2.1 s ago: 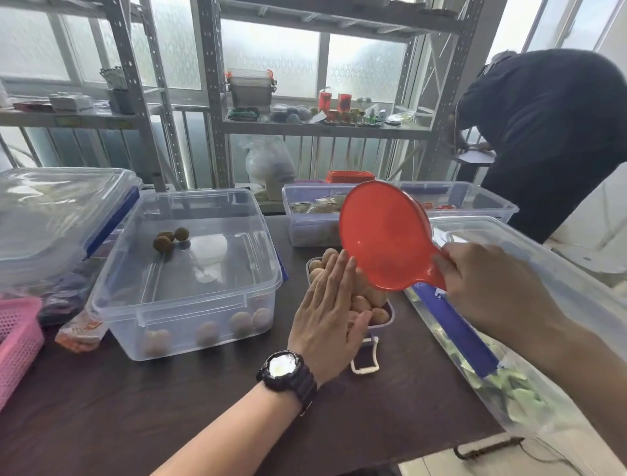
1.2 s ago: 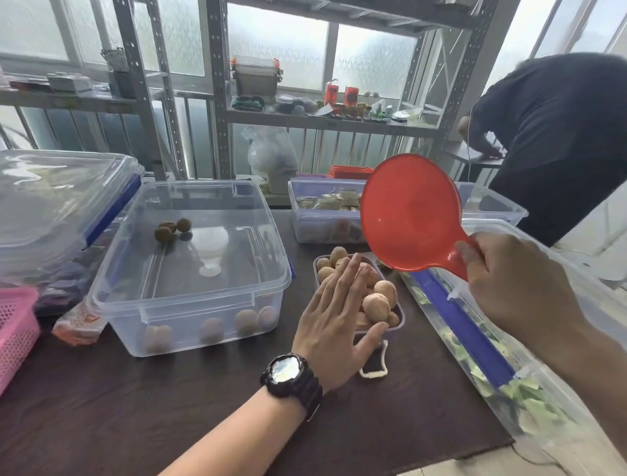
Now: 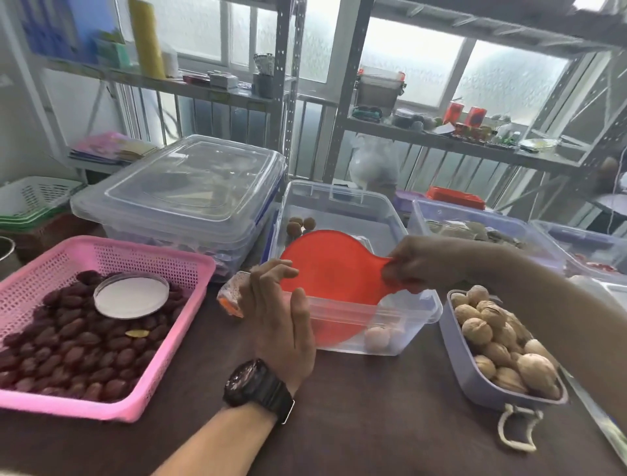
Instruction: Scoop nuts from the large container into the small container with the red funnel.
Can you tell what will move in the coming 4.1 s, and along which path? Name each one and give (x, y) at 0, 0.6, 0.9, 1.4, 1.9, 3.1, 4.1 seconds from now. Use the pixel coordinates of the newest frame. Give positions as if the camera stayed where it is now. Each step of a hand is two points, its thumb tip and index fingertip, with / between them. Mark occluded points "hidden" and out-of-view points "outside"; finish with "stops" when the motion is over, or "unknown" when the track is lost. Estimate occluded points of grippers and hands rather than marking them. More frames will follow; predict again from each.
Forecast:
red plastic scoop funnel: (333, 280) (432, 248) (581, 265) (579, 279) (575, 279) (624, 288) (368, 237)
round brown walnut: hidden (402, 258) (555, 289) (564, 312) hidden hidden hidden
round brown walnut: hidden (411, 247) (552, 270) (541, 292) (552, 309) hidden hidden
left hand: (293, 285)/(293, 273) (313, 290)/(302, 274) (423, 345)/(425, 314) (534, 313)/(543, 277) (531, 312)/(532, 275) (535, 337)/(546, 294) (368, 257)/(366, 222)
right hand: (383, 276)/(402, 287) (493, 267)/(499, 290) outside outside outside outside (394, 260)/(395, 277)

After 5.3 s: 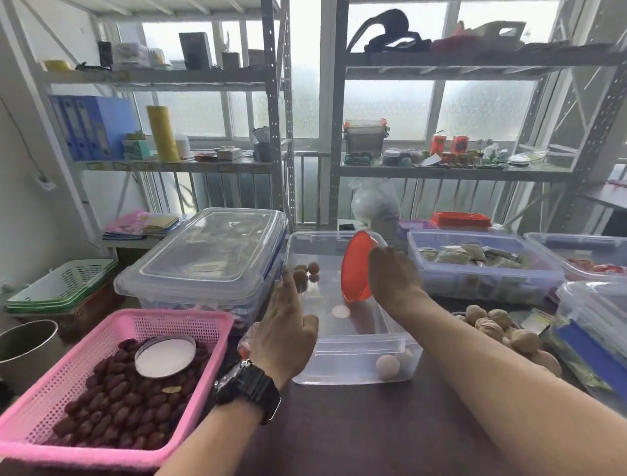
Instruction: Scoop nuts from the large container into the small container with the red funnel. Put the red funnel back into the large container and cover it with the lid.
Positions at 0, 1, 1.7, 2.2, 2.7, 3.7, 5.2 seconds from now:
red plastic scoop funnel: (359, 267) (321, 278) (408, 250) (537, 277) (530, 270) (326, 288) (339, 290)
clear plastic lid: (211, 247) (211, 247) (211, 247) (211, 247) (211, 247) (211, 247) (277, 201)
small brown walnut: hidden hidden hidden (534, 317) (522, 309) hidden hidden
left hand: (308, 311)/(283, 257) (307, 311)/(284, 255) (317, 295)/(280, 258) (336, 301)/(308, 267) (464, 361)/(440, 306) (310, 292)/(296, 276) (236, 211)/(220, 222)
right hand: (385, 265)/(376, 247) (357, 272)/(349, 284) (502, 256)/(489, 253) outside outside/(616, 282) (365, 299)/(362, 298) (313, 219)/(326, 227)

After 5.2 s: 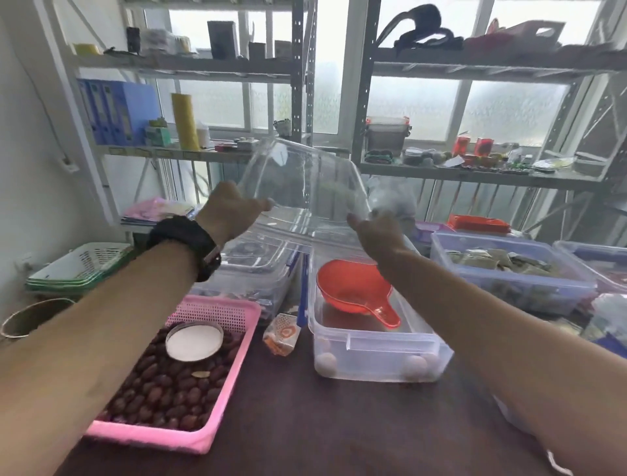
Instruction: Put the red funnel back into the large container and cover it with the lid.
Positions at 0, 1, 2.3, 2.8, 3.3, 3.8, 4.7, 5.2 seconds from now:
clear plastic lid: (302, 194) (384, 279) (386, 284) stops
left hand: (273, 201)/(257, 211) (340, 290)/(313, 286) (339, 284)/(325, 292) (337, 280)/(319, 275) (335, 280)/(324, 274) (335, 281)/(325, 274) (336, 281)/(324, 274) (390, 273)/(374, 253)
right hand: (348, 213)/(358, 223) (427, 299)/(451, 294) (417, 294)/(451, 283) (415, 294)/(449, 287) (417, 294)/(444, 278) (418, 292)/(445, 305) (418, 291)/(451, 267) (417, 291)/(438, 289)

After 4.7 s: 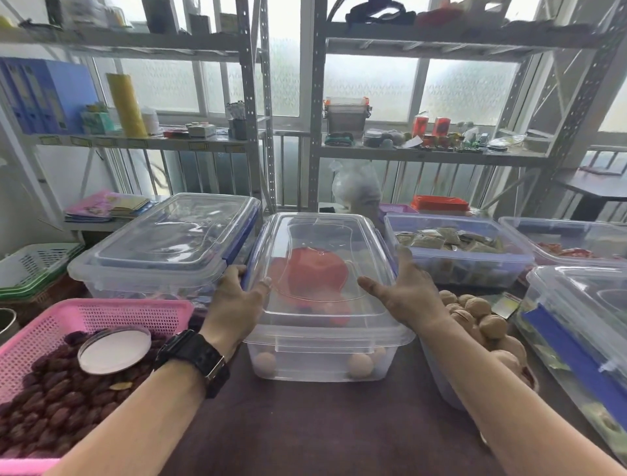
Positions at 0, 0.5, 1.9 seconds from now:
clear plastic lid: (321, 270) (325, 270) (317, 287)
left hand: (269, 273)/(258, 266) (327, 260)/(314, 240) (367, 234)/(367, 225)
right hand: (356, 277)/(391, 250) (354, 277)/(379, 274) (374, 245)/(380, 258)

